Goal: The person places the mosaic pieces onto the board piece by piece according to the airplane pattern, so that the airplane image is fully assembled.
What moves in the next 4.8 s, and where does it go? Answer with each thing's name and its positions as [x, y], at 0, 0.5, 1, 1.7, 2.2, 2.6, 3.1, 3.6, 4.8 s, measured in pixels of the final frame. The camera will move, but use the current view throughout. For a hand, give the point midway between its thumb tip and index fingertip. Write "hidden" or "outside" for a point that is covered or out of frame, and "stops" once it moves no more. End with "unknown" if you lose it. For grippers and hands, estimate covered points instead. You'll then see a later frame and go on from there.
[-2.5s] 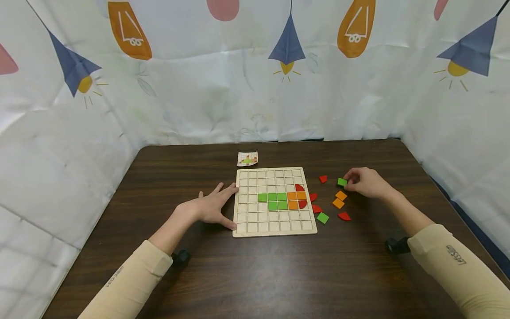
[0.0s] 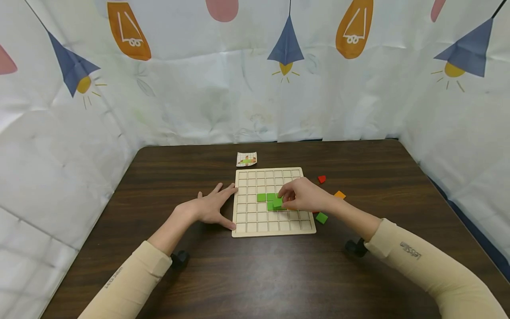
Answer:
green square tile: [277, 203] [268, 207] [264, 206] stops
right hand: [273, 204] [264, 209] [258, 208] [258, 208] [273, 207] [289, 209] [308, 215] [316, 219] [317, 215]

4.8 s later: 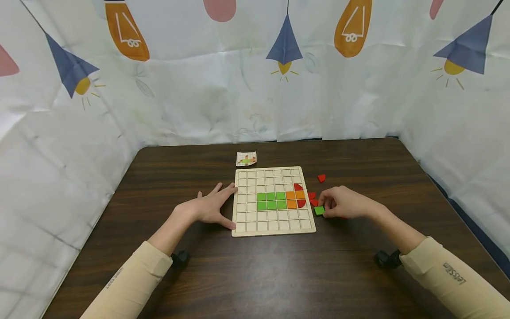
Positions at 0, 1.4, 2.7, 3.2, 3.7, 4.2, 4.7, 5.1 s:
green square tile: [320, 211] [288, 206] [260, 204] [253, 206] stops
right hand: [316, 214] [284, 208] [254, 206] [246, 208] [244, 208] [255, 204] [277, 196] [294, 193]

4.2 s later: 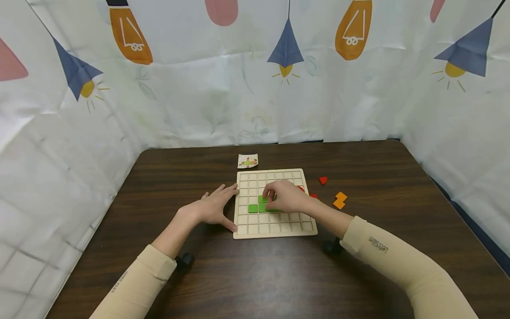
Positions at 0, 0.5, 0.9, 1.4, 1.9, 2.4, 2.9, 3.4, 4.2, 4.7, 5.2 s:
red quarter-circle tile: [317, 205] [317, 205] [317, 205] [315, 205] [320, 201] [321, 201] [320, 199] [319, 196] [295, 192] [282, 194] [271, 196]
right hand: [257, 206] [278, 198] [295, 195] [309, 203] [315, 203] [318, 204] [316, 201] [315, 198] [291, 194] [276, 195] [264, 198]

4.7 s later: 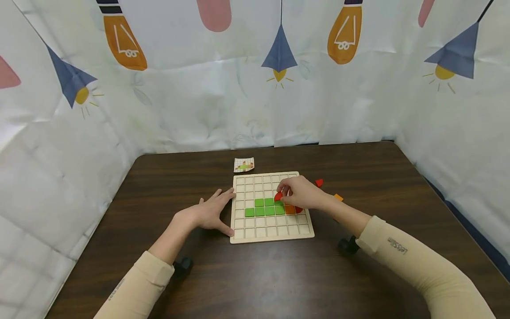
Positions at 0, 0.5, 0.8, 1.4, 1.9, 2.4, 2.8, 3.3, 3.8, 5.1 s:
red quarter-circle tile: [278, 197] [267, 199] [260, 199] [251, 203] stops
right hand: [273, 198] [261, 201] [253, 201] [243, 204] [242, 205] [250, 204] [265, 200] [286, 191] [305, 188] [311, 182]

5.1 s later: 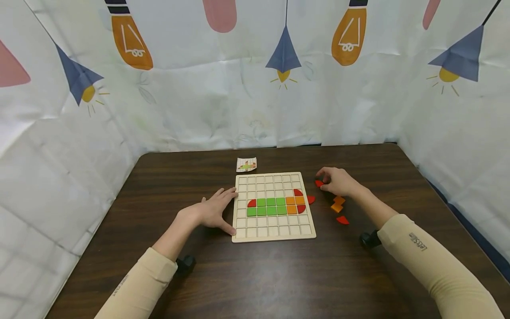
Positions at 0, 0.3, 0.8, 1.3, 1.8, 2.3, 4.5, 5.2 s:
red quarter-circle tile: [319, 183] [319, 183] [318, 184] [315, 184] [304, 184] [288, 190] [243, 210] [241, 213]
right hand: [313, 183] [312, 186] [312, 185] [310, 186] [298, 186] [283, 192] [237, 211] [233, 216]

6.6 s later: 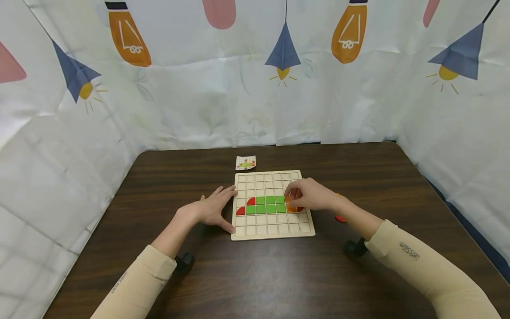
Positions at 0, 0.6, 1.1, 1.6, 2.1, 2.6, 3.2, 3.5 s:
orange square tile: [338, 198] [338, 198] [338, 198] [338, 198] [336, 198] [333, 194] [317, 188] [306, 187]
right hand: [280, 203] [312, 195] [329, 196] [336, 199] [332, 200] [330, 197] [313, 190] [301, 189]

